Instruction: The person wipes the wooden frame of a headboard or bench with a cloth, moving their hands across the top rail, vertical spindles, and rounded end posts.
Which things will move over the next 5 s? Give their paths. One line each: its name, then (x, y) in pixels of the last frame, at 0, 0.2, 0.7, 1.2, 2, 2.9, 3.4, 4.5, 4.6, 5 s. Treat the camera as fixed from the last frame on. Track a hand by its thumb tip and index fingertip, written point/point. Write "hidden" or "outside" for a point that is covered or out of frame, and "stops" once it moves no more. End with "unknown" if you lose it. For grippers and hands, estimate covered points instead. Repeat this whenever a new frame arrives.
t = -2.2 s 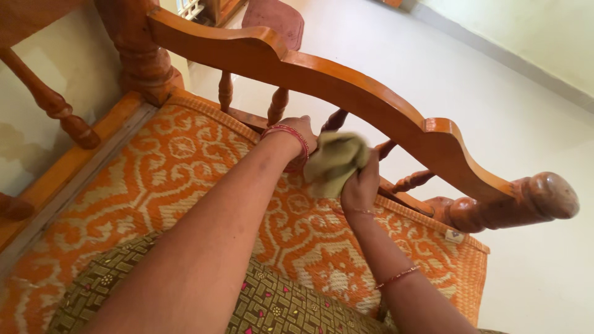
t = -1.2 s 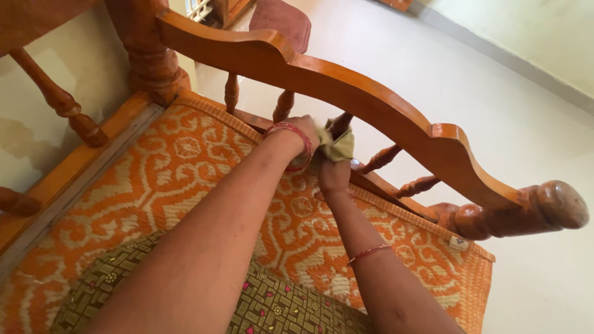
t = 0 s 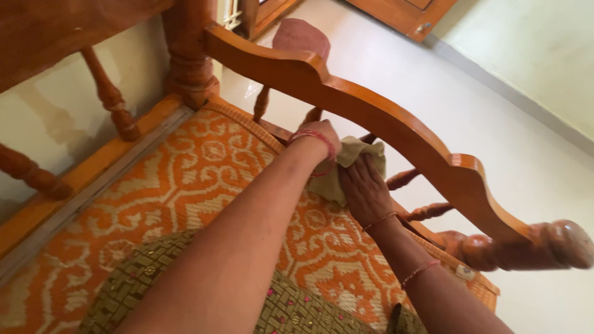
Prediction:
olive green cloth: (350, 158) (351, 146) (315, 171) (337, 155) (293, 111) (282, 129) (338, 147) (416, 132) (405, 123) (387, 129)
left hand: (331, 141)/(324, 127) (333, 137)/(325, 128) (327, 117)/(317, 117) (332, 108)/(324, 110) (338, 78)/(308, 70) (359, 75)/(297, 70) (364, 68)/(325, 76) (307, 112)/(308, 49) (313, 121)/(313, 61) (292, 129)/(322, 72)
right hand: (348, 182)/(343, 159) (330, 169)/(327, 149) (318, 187)/(317, 147) (312, 176)/(300, 160) (310, 117)/(310, 108) (303, 183)/(306, 173) (319, 167)/(330, 156) (400, 149)/(434, 130) (384, 141)/(408, 144) (408, 149)/(412, 130)

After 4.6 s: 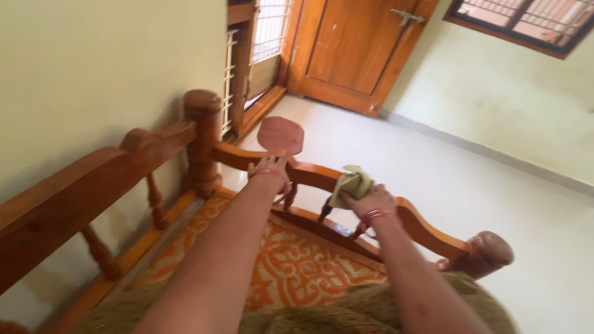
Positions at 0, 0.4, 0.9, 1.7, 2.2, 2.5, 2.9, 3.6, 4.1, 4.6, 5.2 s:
olive green cloth: (353, 185) (344, 191) (330, 191) (350, 183) (325, 183) (356, 179) (346, 237) (305, 250) (289, 232) (308, 228) (294, 217)
left hand: (290, 195)/(284, 157) (277, 203)/(291, 162) (285, 213)/(284, 167) (369, 198)/(361, 176) (322, 177)/(318, 168) (342, 148)/(333, 165) (351, 192)/(345, 191) (292, 229)/(292, 226) (260, 202)/(265, 199) (296, 219)/(296, 228) (254, 178)/(262, 180)
right hand: (340, 199)/(361, 198) (360, 202)/(362, 188) (346, 186)/(346, 176) (380, 186)/(372, 186) (379, 178)/(375, 191) (394, 172)/(382, 177) (388, 174)/(380, 178) (331, 216)/(327, 212) (311, 226)/(309, 222) (342, 182)/(340, 173) (325, 220)/(325, 219)

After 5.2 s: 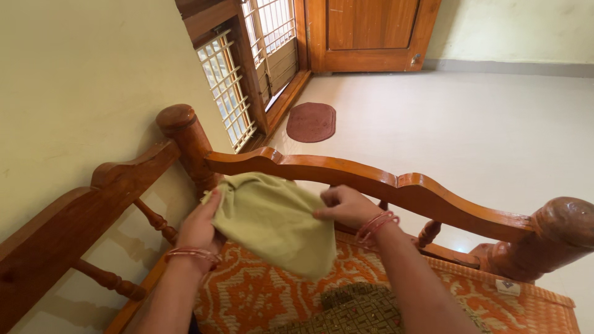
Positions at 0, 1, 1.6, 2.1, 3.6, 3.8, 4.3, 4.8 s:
olive green cloth: (277, 221) (289, 187) (333, 173) (304, 178) (333, 180) (316, 176) (338, 178) (290, 171)
left hand: (218, 191)/(234, 189) (221, 174)/(229, 172) (364, 190)/(359, 160) (328, 165)/(306, 151) (360, 170)/(345, 156) (324, 149)/(310, 152) (378, 158)/(367, 167) (296, 149)/(285, 152)
right hand: (314, 216)/(320, 213) (341, 158)/(357, 136) (377, 148)/(384, 146) (381, 148)/(387, 172) (391, 149)/(393, 162) (387, 148)/(393, 169) (390, 152)/(394, 164) (385, 155)/(392, 168)

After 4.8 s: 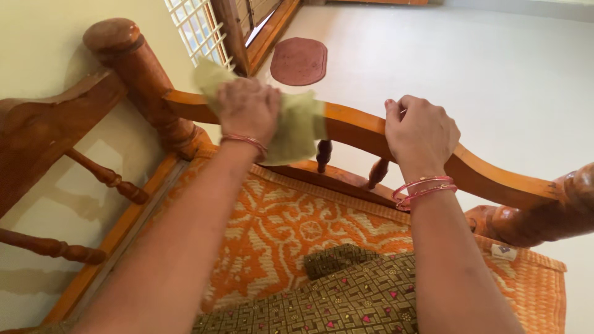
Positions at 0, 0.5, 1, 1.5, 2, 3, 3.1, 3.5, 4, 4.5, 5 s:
olive green cloth: (269, 116) (247, 107) (236, 112) (236, 99) (279, 114) (284, 153) (286, 156) (282, 155) (275, 161) (272, 148) (267, 150)
left hand: (277, 88)/(263, 92) (245, 80)/(223, 77) (224, 71)/(192, 89) (223, 89)/(203, 113) (310, 102)/(270, 123) (301, 139)/(293, 129) (304, 141)/(292, 128) (308, 141)/(290, 132) (306, 166)/(302, 166) (291, 148)/(290, 142) (290, 148)/(289, 145)
right hand: (391, 101)/(396, 119) (347, 91)/(353, 114) (343, 92)/(349, 117) (344, 89)/(353, 121) (342, 91)/(349, 118) (345, 89)/(351, 121) (346, 90)/(352, 122) (345, 90)/(349, 117) (345, 92)/(349, 121) (344, 91)/(346, 118) (346, 90)/(346, 117)

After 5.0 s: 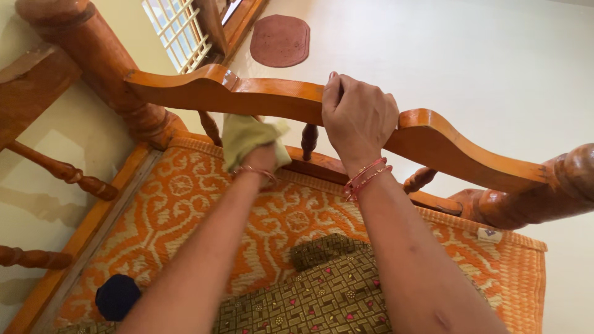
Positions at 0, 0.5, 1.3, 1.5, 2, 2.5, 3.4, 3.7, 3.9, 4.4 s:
olive green cloth: (251, 141) (254, 166) (269, 148) (260, 160) (265, 145) (255, 155) (263, 161) (250, 146) (248, 162) (275, 155)
left hand: (274, 137)/(273, 135) (278, 172)/(272, 163) (269, 165)/(265, 151) (257, 176)/(268, 154) (290, 153)/(290, 142) (254, 169)/(263, 139) (269, 189)/(251, 147) (261, 148)/(255, 131) (272, 168)/(252, 147) (296, 163)/(279, 136)

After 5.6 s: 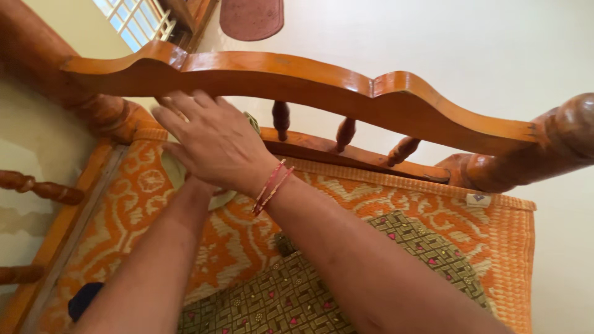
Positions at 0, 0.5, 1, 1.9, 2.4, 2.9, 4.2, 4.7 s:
olive green cloth: (176, 162) (184, 144) (201, 157) (223, 143) (184, 103) (192, 112) (200, 123) (205, 112)
left hand: (239, 125)/(218, 126) (227, 152)/(199, 123) (193, 172)/(186, 148) (156, 102)/(169, 98) (176, 106)/(181, 104) (134, 140)/(137, 136) (54, 70)/(74, 75) (97, 73)/(137, 91)
right hand: (165, 144)/(163, 102) (222, 160)/(220, 146) (199, 165)/(199, 133) (217, 124)/(219, 111) (177, 111)/(192, 96) (178, 118)/(188, 115) (177, 126)/(183, 120) (167, 128)/(190, 128)

